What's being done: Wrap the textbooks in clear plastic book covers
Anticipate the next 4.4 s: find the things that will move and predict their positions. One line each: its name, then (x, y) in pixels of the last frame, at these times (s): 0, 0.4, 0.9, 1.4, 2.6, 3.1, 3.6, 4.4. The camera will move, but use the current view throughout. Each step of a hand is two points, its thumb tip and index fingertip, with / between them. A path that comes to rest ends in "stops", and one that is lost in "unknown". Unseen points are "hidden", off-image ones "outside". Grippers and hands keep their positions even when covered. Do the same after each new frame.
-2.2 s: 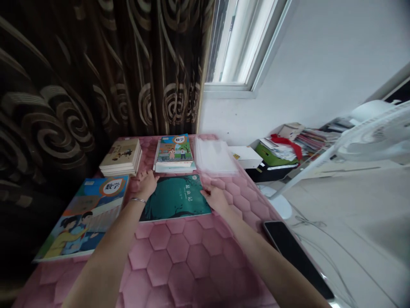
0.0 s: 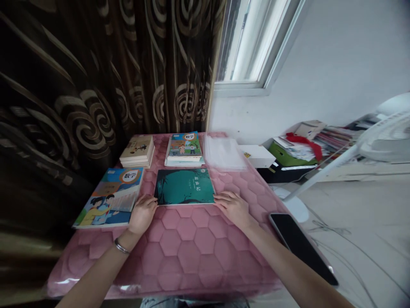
dark green book: (184, 187) (184, 187) (185, 185) (184, 186) (191, 201) (185, 192) (186, 192) (186, 189)
left hand: (156, 204)/(159, 207) (158, 205)/(158, 205) (170, 205)/(174, 208) (150, 207)/(157, 206) (170, 202)/(174, 202) (165, 187)/(168, 186) (165, 198)/(170, 196) (182, 220)/(182, 223)
right hand: (215, 202)/(211, 201) (212, 202)/(209, 202) (186, 203)/(187, 206) (214, 202)/(209, 203) (205, 193)/(211, 196) unknown

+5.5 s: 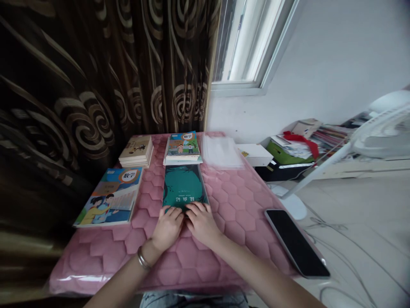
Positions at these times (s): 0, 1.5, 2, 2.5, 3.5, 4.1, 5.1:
dark green book: (184, 187) (184, 191) (181, 202) (185, 183) stops
left hand: (181, 218)/(183, 218) (167, 197)/(166, 200) (158, 197)/(161, 194) (167, 168)/(173, 166) (156, 187)/(157, 182) (180, 201)/(184, 198) (156, 200)/(160, 202)
right hand: (187, 218)/(185, 215) (201, 195)/(206, 196) (207, 178)/(207, 179) unknown

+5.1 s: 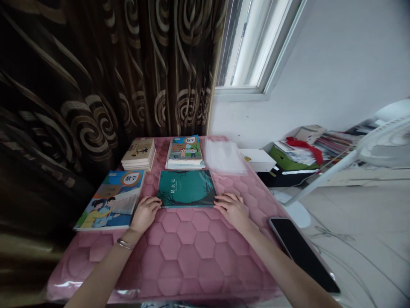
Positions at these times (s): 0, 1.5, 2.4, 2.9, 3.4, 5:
dark green book: (186, 187) (184, 187) (177, 208) (189, 200) (190, 187) (189, 197)
left hand: (158, 205)/(162, 207) (190, 204)/(195, 201) (150, 218)/(158, 207) (169, 189)/(170, 185) (172, 179)/(170, 178) (193, 202)/(188, 189)
right hand: (217, 203)/(214, 204) (195, 188)/(192, 185) (190, 197)/(199, 202) unknown

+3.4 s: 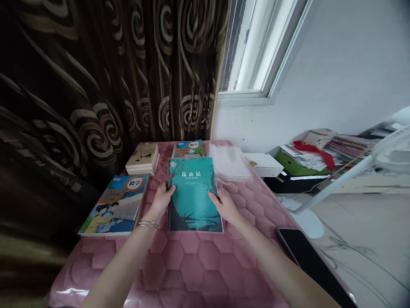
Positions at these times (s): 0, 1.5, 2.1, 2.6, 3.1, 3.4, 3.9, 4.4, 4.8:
dark green book: (193, 193) (193, 203) (191, 205) (156, 204) (123, 204) stops
left hand: (175, 184)/(173, 183) (197, 208)/(191, 195) (169, 200)/(166, 197) (129, 196)/(130, 193) (98, 200)/(101, 197) (97, 199)/(103, 197) (93, 211)/(98, 208) (90, 216)/(96, 209) (90, 217)/(96, 209)
right hand: (210, 191)/(209, 194) (206, 196)/(206, 200) (208, 197)/(206, 198) (173, 197)/(171, 201) (137, 195)/(140, 199) (140, 196)/(142, 199) (137, 199)/(140, 200) (137, 199)/(142, 197) (137, 200)/(143, 196)

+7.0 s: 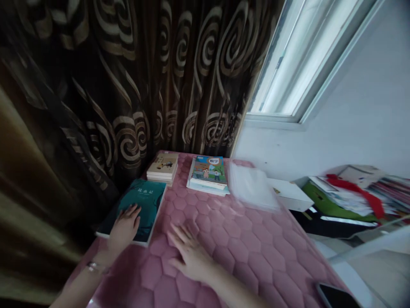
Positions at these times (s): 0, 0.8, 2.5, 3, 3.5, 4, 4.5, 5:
clear plastic book cover: hidden (257, 181) (239, 256) (240, 252) (217, 250) (219, 247) (220, 248) (224, 251)
left hand: (139, 219)/(144, 211) (201, 223)/(203, 213) (207, 226)/(202, 213) (211, 218)/(212, 224) (179, 222)/(177, 217) (163, 216)/(163, 210) (173, 225)/(171, 215) (233, 271)/(228, 240)
right hand: (171, 261)/(168, 231) (245, 203)/(239, 201) unknown

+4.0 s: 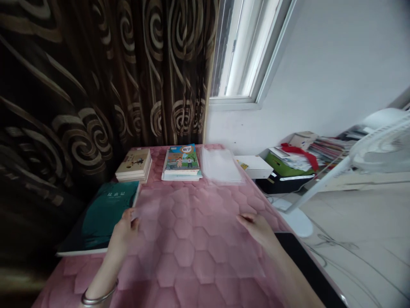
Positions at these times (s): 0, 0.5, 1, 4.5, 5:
math textbook with two standing children on the cover: (181, 158) (181, 158) (181, 158) (219, 229) (227, 225)
left hand: (135, 217)/(135, 211) (147, 223)/(145, 214) (206, 248)/(201, 222) (183, 226)/(186, 211) (195, 231)/(189, 211)

